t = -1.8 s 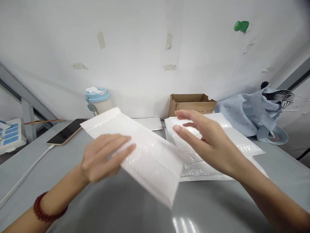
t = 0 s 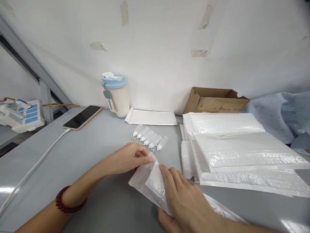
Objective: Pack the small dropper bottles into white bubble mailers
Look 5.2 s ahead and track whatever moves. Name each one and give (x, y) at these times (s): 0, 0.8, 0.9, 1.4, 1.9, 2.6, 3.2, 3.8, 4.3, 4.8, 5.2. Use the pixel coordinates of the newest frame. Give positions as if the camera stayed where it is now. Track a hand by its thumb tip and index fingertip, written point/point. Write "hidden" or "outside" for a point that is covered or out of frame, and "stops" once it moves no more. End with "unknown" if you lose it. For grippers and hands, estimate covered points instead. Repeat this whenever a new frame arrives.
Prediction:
small clear dropper bottle: (162, 144) (143, 151) (141, 161) hidden hidden hidden hidden hidden hidden hidden hidden
small clear dropper bottle: (155, 142) (155, 142) (155, 142) (155, 142) (155, 142) (144, 168) hidden hidden hidden hidden hidden
small clear dropper bottle: (150, 138) (150, 138) (150, 138) (150, 138) (150, 138) (150, 138) (150, 138) (138, 154) hidden hidden hidden
left hand: (152, 159)/(145, 165) (133, 141)/(130, 145) (134, 145)/(131, 149) (145, 178)/(145, 190) (147, 150)/(142, 154) (139, 157)/(135, 162) (143, 146)/(140, 149) (127, 150)/(125, 154) (146, 175)/(150, 188) (147, 186)/(140, 192) (142, 196)/(140, 207)
right hand: (169, 207)/(157, 168) (166, 207)/(159, 166) (166, 206)/(159, 165) (167, 203)/(160, 164) (166, 204)/(158, 166) (164, 205)/(157, 166) (165, 203)/(157, 165) (164, 203)/(159, 164) (166, 198)/(159, 162) (168, 209)/(154, 168) (167, 207)/(154, 165)

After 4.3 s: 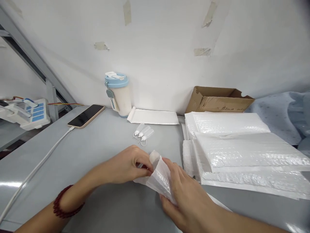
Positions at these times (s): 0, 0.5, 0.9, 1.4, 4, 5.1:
white bubble mailer: (180, 194) (180, 199) (181, 198) (179, 195) (238, 122) (238, 122)
white bubble mailer: (154, 117) (154, 117) (154, 117) (154, 117) (161, 116) (168, 191)
left hand: (148, 173)/(151, 186) (148, 183)/(141, 189) (143, 193)/(141, 203) (142, 150)/(138, 158) (167, 115)/(165, 111) (169, 224)/(178, 216)
right hand: (167, 196)/(161, 160) (169, 207)/(156, 167) (168, 205)/(155, 164) (161, 200)/(162, 197) unknown

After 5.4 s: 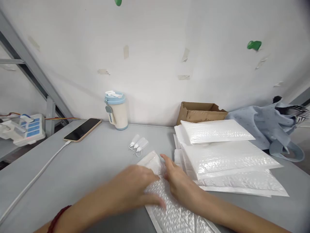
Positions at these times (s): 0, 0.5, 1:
white bubble mailer: (170, 204) (160, 200) (170, 196)
left hand: (162, 196)/(154, 190) (150, 173)/(148, 171) (147, 166)/(142, 171)
right hand: (170, 180)/(158, 156) (173, 186)/(156, 158) (149, 219)/(154, 165)

